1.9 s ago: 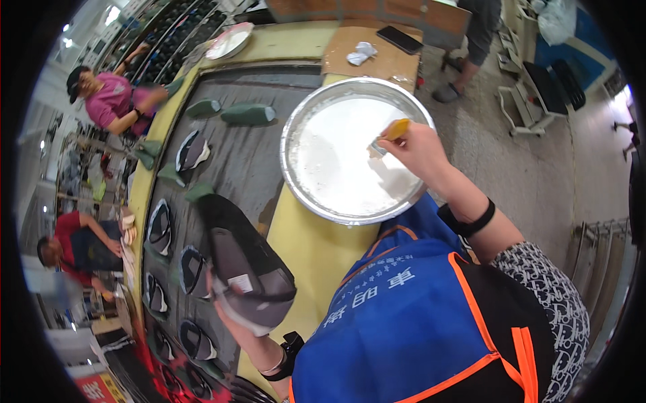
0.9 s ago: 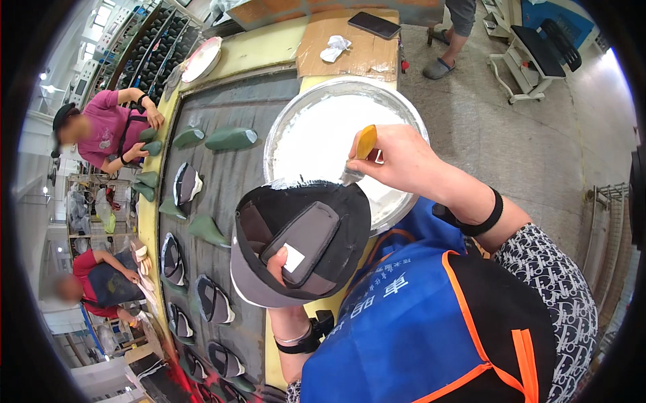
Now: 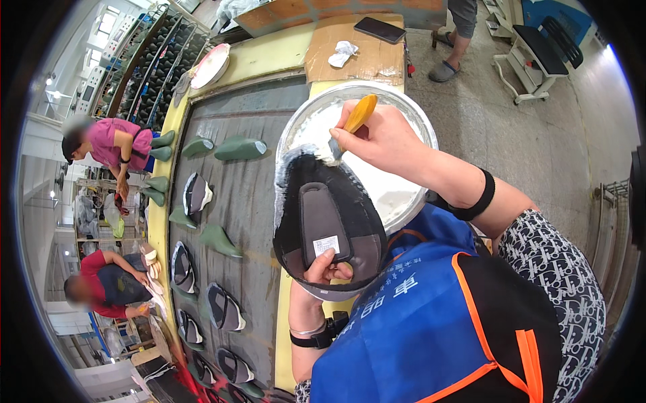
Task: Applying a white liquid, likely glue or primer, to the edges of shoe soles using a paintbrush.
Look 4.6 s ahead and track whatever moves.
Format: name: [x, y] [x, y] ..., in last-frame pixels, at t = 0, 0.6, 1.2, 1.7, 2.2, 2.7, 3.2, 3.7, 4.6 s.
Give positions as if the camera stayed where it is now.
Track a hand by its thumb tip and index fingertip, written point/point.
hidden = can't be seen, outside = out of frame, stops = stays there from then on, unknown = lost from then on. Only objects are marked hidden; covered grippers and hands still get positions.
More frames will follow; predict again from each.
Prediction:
yellow-handled paintbrush: [350, 127] [348, 166] [313, 166] [351, 176] [360, 170] [358, 173] [343, 180] [390, 114] [343, 94]
grey and black shoe upper: [327, 226] [292, 205] [272, 233] [278, 264] [277, 268] [255, 215] [259, 213] [249, 256] [229, 250]
left hand: [332, 252]/[337, 241] [308, 228]/[306, 216] [265, 227]/[275, 205] [236, 240]/[241, 217] [244, 242]/[249, 221] [269, 236]/[272, 222] [275, 243]/[268, 233] [254, 263]/[250, 257] outside
right hand: [343, 135]/[350, 133] [341, 173]/[352, 169] [312, 186]/[327, 165] [336, 193]/[355, 194] [343, 183]/[354, 192] [348, 176]/[357, 175] [330, 190]/[345, 180] [395, 102]/[393, 106] [340, 81]/[335, 85]

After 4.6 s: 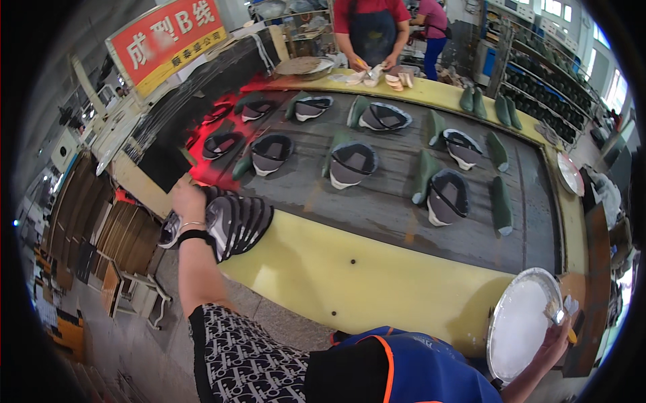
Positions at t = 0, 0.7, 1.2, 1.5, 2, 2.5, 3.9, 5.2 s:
yellow-handled paintbrush: [561, 322] [560, 312] [556, 321] [552, 331] [552, 337] [549, 341] [545, 352] [535, 367]
grey and black shoe upper: [220, 227] [220, 227] [248, 245] [307, 269] [414, 289] [462, 298] [483, 300] [483, 300]
stack of grey shoe uppers: [238, 224] [238, 224] [268, 240] [326, 264] [419, 282] [463, 291] [481, 294] [481, 294]
stack of grey shoe uppers: [174, 230] [197, 209] [227, 217] [289, 226] [395, 254] stops
left hand: [195, 186]/[182, 181] [197, 227]/[177, 207] [222, 234]/[203, 206] [277, 245]/[259, 209] [385, 297]/[386, 251] [459, 296]/[454, 258] [474, 308]/[499, 298] [472, 308]/[494, 288]
right hand: [569, 322]/[566, 316] [568, 313]/[567, 307] [566, 323]/[563, 319] [560, 334]/[557, 330] [560, 339]/[557, 336] [558, 342]/[555, 340] [554, 349]/[550, 347] [545, 367]/[539, 364]

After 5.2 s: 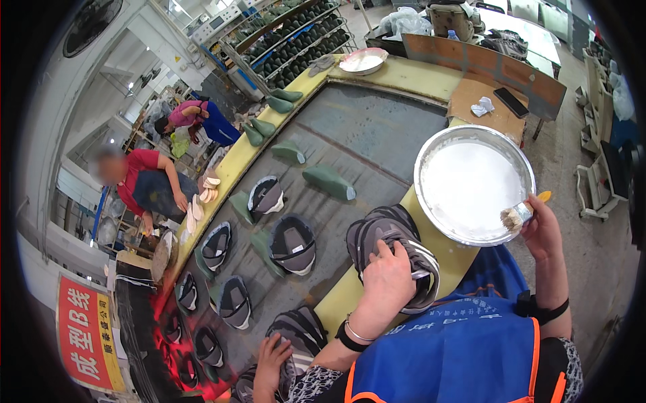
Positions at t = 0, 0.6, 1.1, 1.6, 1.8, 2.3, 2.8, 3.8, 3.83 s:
yellow-handled paintbrush: [525, 211] [500, 197] [497, 186] [496, 175] [495, 179] [508, 172] [509, 173] [500, 178] [500, 178]
grey and black shoe upper: [402, 264] [402, 264] [404, 269] [318, 231] [377, 207] [395, 223] [384, 233] [395, 234] [395, 234]
left hand: [404, 277]/[396, 245] [397, 276]/[391, 241] [390, 283]/[393, 254] [312, 253]/[319, 239] [364, 224]/[372, 214] [387, 233]/[393, 226] [373, 242]/[380, 237] [398, 248]/[384, 225] [399, 247]/[385, 224]
right hand: [533, 196]/[525, 204] [510, 180]/[505, 189] [503, 172]/[495, 177] [493, 177]/[498, 176] [491, 183]/[495, 181] [510, 169]/[508, 170] [515, 161]/[510, 167] [504, 168]/[502, 172] [504, 168]/[502, 172]

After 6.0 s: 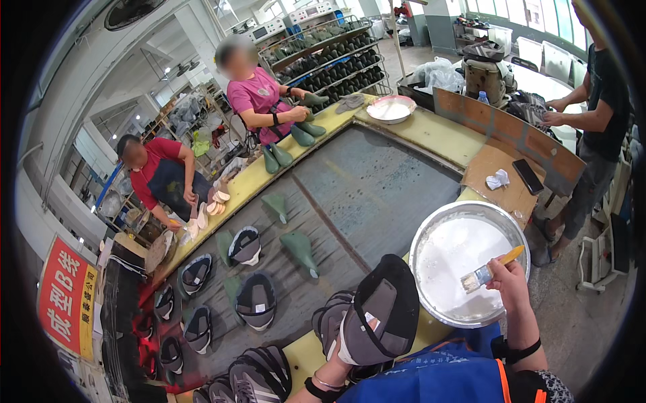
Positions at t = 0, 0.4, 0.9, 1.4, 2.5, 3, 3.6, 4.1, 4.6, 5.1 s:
yellow-handled paintbrush: [492, 269] [490, 270] [490, 270] [490, 254] [501, 254] [502, 251] [489, 247] [489, 248] [488, 240] [493, 252]
grey and black shoe upper: [380, 311] [379, 311] [380, 311] [348, 302] [410, 296] [406, 295] [426, 294] [407, 285] [404, 286] [398, 260]
left hand: [380, 323]/[374, 305] [379, 325]/[374, 308] [378, 321]/[373, 305] [333, 316]/[342, 300] [402, 302]/[410, 299] [401, 303]/[411, 299] [412, 291]/[425, 297] [396, 286]/[409, 280] [389, 284]/[393, 277] [393, 278]/[392, 267]
right hand: [498, 260]/[495, 263] [497, 262]/[494, 264] [497, 261]/[493, 266] [486, 260]/[489, 257] [496, 258]/[500, 255] [496, 256]/[500, 252] [481, 256]/[486, 250] [481, 255]/[486, 249] [482, 239]/[485, 245] [490, 248]/[492, 255]

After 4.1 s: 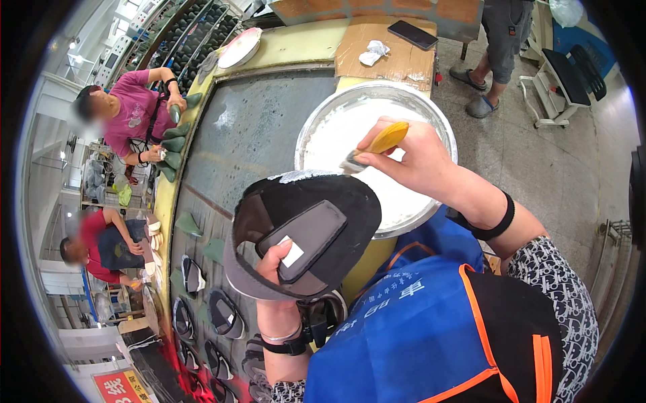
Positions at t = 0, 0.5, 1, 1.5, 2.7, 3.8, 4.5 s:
yellow-handled paintbrush: [373, 148] [371, 136] [381, 150] [384, 111] [341, 149] [357, 158] [391, 127]
grey and black shoe upper: [302, 236] [300, 238] [251, 229] [300, 216] [274, 181] [257, 254] [200, 235]
left hand: [287, 244]/[303, 227] [279, 246]/[285, 232] [267, 246]/[266, 230] [316, 241]/[325, 238] [270, 196]/[276, 186] [214, 209]/[184, 218] [208, 253]/[201, 239]
right hand: [365, 162]/[371, 151] [361, 140]/[371, 144] [373, 148]/[383, 154] [374, 116]/[379, 120] [333, 164]/[349, 151] [342, 156]/[354, 174] [392, 115]/[397, 120]

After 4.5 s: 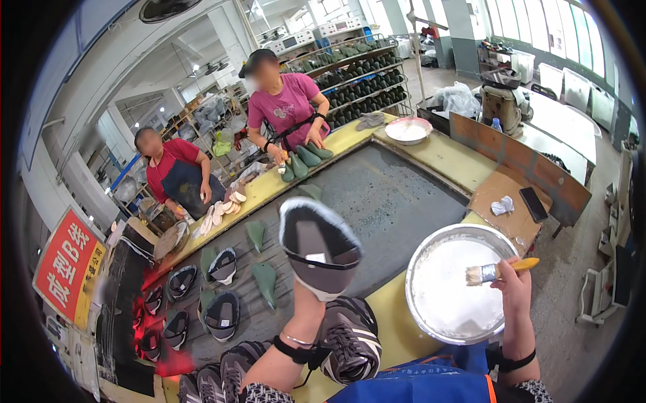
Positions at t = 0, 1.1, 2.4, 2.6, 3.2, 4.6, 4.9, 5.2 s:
yellow-handled paintbrush: [500, 270] [497, 276] [494, 281] [481, 283] [490, 284] stops
grey and black shoe upper: [320, 249] [291, 295] [273, 240] stops
grey and black shoe upper: [349, 349] [349, 349] [349, 349] [349, 349] [349, 349] [349, 349] [349, 343] [337, 336]
left hand: [309, 265]/[308, 250] [296, 305]/[303, 300] [343, 327]/[332, 305] [356, 368]/[346, 331] [357, 365]/[349, 330] [357, 364]/[350, 329] [347, 361]/[347, 329] [309, 350]/[316, 321]
right hand: [506, 262]/[505, 267] [508, 270]/[501, 270] [504, 273]/[499, 274] [488, 277]/[483, 277] [500, 277]/[495, 278] stops

